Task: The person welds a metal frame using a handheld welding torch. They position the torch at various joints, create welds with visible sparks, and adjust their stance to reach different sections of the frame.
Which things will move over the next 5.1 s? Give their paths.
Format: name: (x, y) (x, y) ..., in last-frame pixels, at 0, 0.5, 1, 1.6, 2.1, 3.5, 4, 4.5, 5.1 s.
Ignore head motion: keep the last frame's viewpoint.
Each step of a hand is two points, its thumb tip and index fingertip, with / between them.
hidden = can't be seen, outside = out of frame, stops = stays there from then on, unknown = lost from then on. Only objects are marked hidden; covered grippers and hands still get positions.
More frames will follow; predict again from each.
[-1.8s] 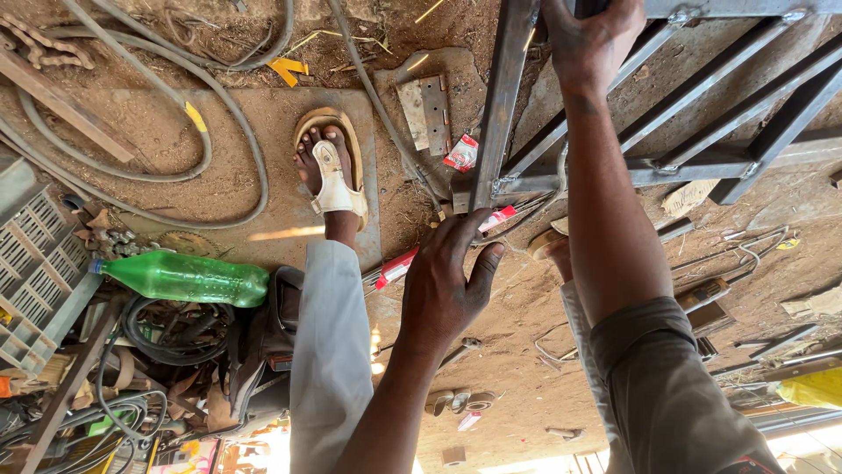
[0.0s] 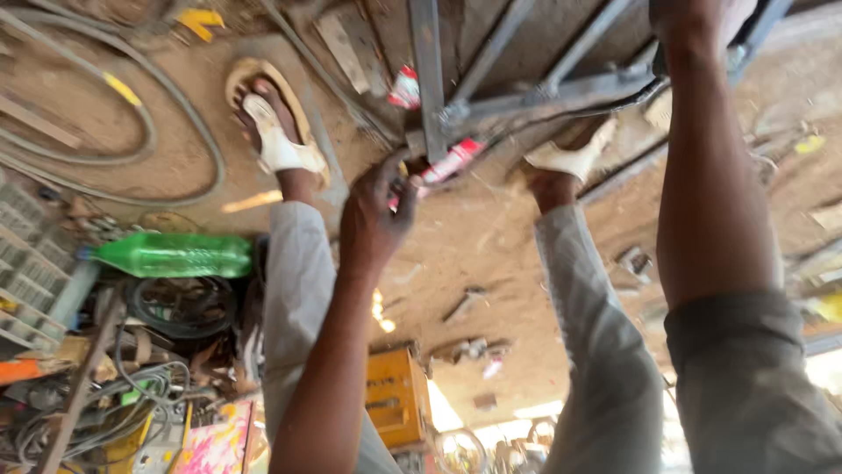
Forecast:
welding electrode holder with black handle and cable: (660, 58) (708, 24) outside (696, 26) (572, 238) (620, 209) (611, 205) (562, 184) (569, 163)
thin welding rod: hidden hidden hidden hidden hidden (636, 101) (520, 109) (429, 100) (505, 26)
left hand: (416, 180)/(404, 151) (420, 183)/(409, 155) (418, 180)/(404, 152) (422, 181)/(409, 151) (404, 195)/(393, 179) (707, 110)/(720, 96) (598, 136)/(597, 131) (557, 135)/(568, 116) (479, 235)/(477, 202)

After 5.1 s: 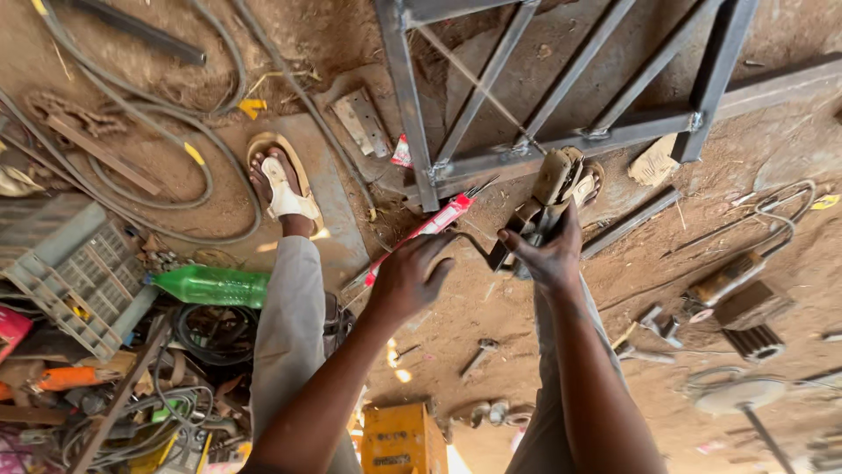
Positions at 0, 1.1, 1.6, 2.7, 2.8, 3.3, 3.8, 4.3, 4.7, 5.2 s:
welding electrode holder with black handle and cable: (546, 200) (420, 116) (662, 160) (504, 175) (446, 150) (406, 112) (407, 105) (433, 108) (450, 106) (439, 104)
thin welding rod: (480, 87) outside hidden (505, 31) (437, 25) (393, 13) (393, 9) outside (430, 3) (418, 4)
left hand: (457, 260)/(456, 231) (413, 219)/(375, 156) (411, 225)/(400, 182) (426, 218)/(423, 178) (418, 216)/(406, 168) (395, 211)/(369, 148) (392, 210)/(367, 147) (393, 211)/(372, 147) (403, 214)/(380, 151) (403, 215)/(373, 146)
right hand: (505, 237)/(549, 195) (378, 148)/(420, 123) (617, 169)/(657, 167) (473, 196)/(511, 167) (413, 176)/(454, 146) (369, 143)/(407, 114) (372, 138)/(406, 110) (389, 138)/(424, 110) (402, 138)/(429, 114) (389, 140)/(423, 110)

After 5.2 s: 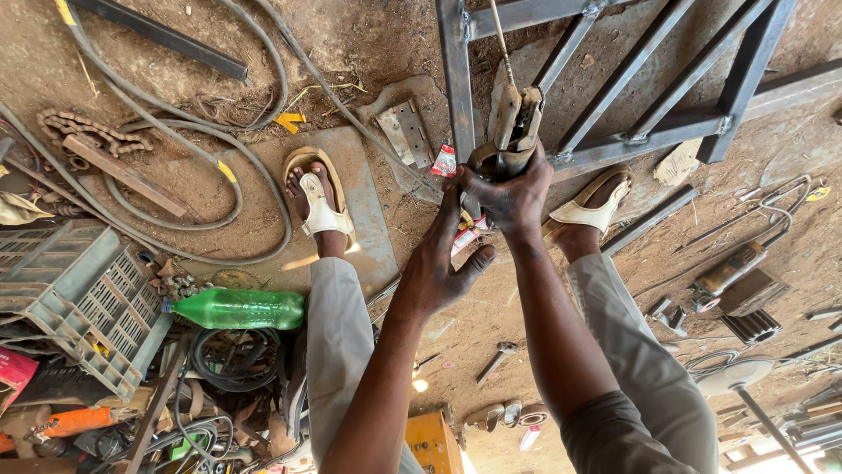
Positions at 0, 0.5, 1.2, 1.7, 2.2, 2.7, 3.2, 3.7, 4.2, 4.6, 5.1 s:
welding electrode holder with black handle and cable: (516, 134) (553, 138) (490, 140) (496, 141) (498, 138) (498, 138) (500, 136) (502, 134) (526, 142) (570, 124) (564, 111)
thin welding rod: (501, 36) (543, 36) (480, 46) (485, 45) (487, 44) (489, 44) (490, 43) (491, 42) (535, 41) (586, 37) (579, 32)
left hand: (495, 250)/(451, 178) (498, 256)/(463, 186) (496, 248)/(444, 178) (496, 251)/(445, 184) (493, 254)/(444, 183) (493, 254)/(444, 182) (496, 253)/(443, 183) (495, 253)/(445, 184) (495, 254)/(454, 182) (490, 257)/(461, 192) (491, 256)/(463, 193)
right hand: (463, 171)/(496, 139) (499, 164)/(526, 151) (449, 174)/(485, 142) (447, 174)/(488, 144) (451, 172)/(488, 136) (452, 171)/(488, 137) (452, 170)/(489, 137) (451, 172)/(490, 138) (472, 163)/(516, 129) (508, 146)/(551, 121) (508, 138)/(552, 113)

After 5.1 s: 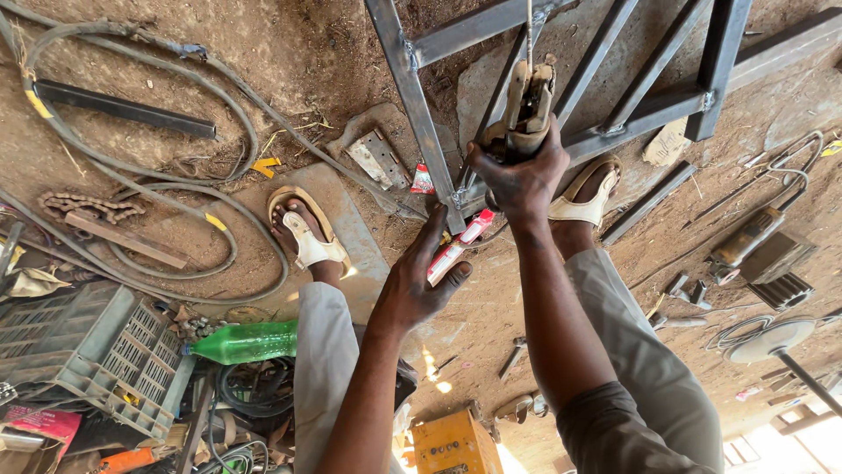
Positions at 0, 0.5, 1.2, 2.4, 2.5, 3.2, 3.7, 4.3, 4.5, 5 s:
welding electrode holder with black handle and cable: (528, 111) (532, 107) (535, 108) (530, 103) (535, 100) (536, 100) (539, 94) (605, 96) (622, 69) (618, 59)
thin welding rod: (530, 30) (534, 25) (536, 24) (528, 21) (533, 20) (532, 18) (535, 17) (621, 8) outside hidden
right hand: (476, 145)/(517, 114) (478, 140)/(519, 111) (476, 141)/(519, 110) (475, 137)/(513, 104) (477, 136)/(516, 104) (478, 136)/(518, 103) (480, 133)/(519, 102) (534, 122)/(586, 92) (559, 97)/(606, 71) (554, 86)/(604, 61)

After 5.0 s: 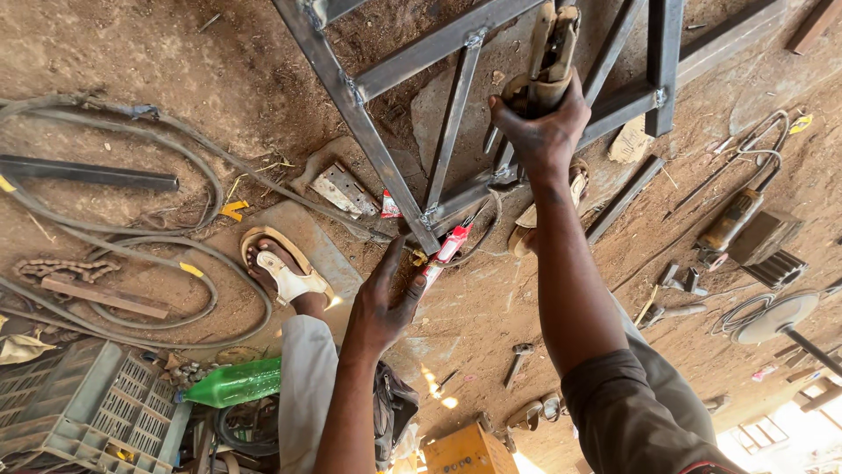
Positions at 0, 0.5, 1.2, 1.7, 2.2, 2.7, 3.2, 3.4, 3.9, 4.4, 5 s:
welding electrode holder with black handle and cable: (550, 66) (556, 63) (552, 70) (553, 72) (551, 72) (558, 65) (560, 63) (561, 65) (563, 63) (573, 56) (581, 59)
right hand: (494, 99)/(538, 69) (498, 97)/(540, 70) (496, 103)/(538, 74) (496, 106)/(536, 77) (495, 106)/(533, 80) (499, 99)/(540, 70) (503, 97)/(544, 69) (502, 98)/(545, 68) (501, 98)/(540, 71) (512, 89)/(555, 60) (516, 88)/(564, 64)

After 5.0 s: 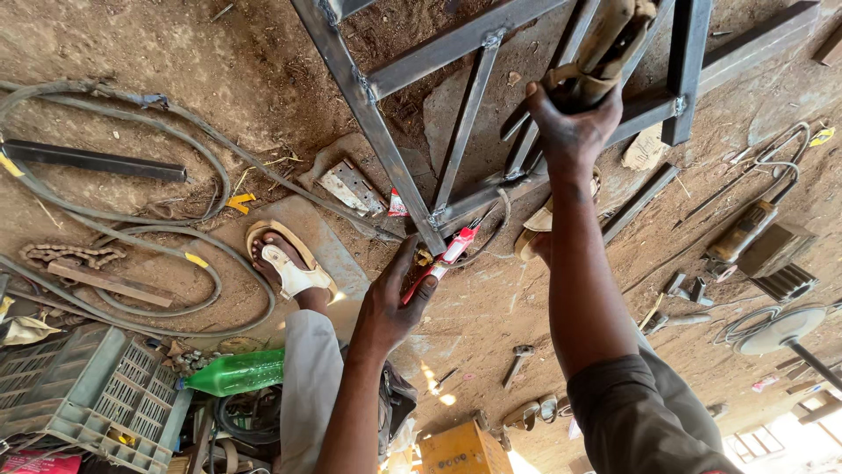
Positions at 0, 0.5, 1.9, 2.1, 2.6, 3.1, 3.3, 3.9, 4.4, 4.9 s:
right hand: (534, 88)/(584, 64) (529, 86)/(588, 60) (523, 98)/(571, 68) (521, 97)/(570, 69) (522, 94)/(577, 68) (521, 96)/(570, 69) (525, 94)/(588, 76) (529, 86)/(590, 63) (527, 88)/(612, 78) (525, 90)/(616, 78)

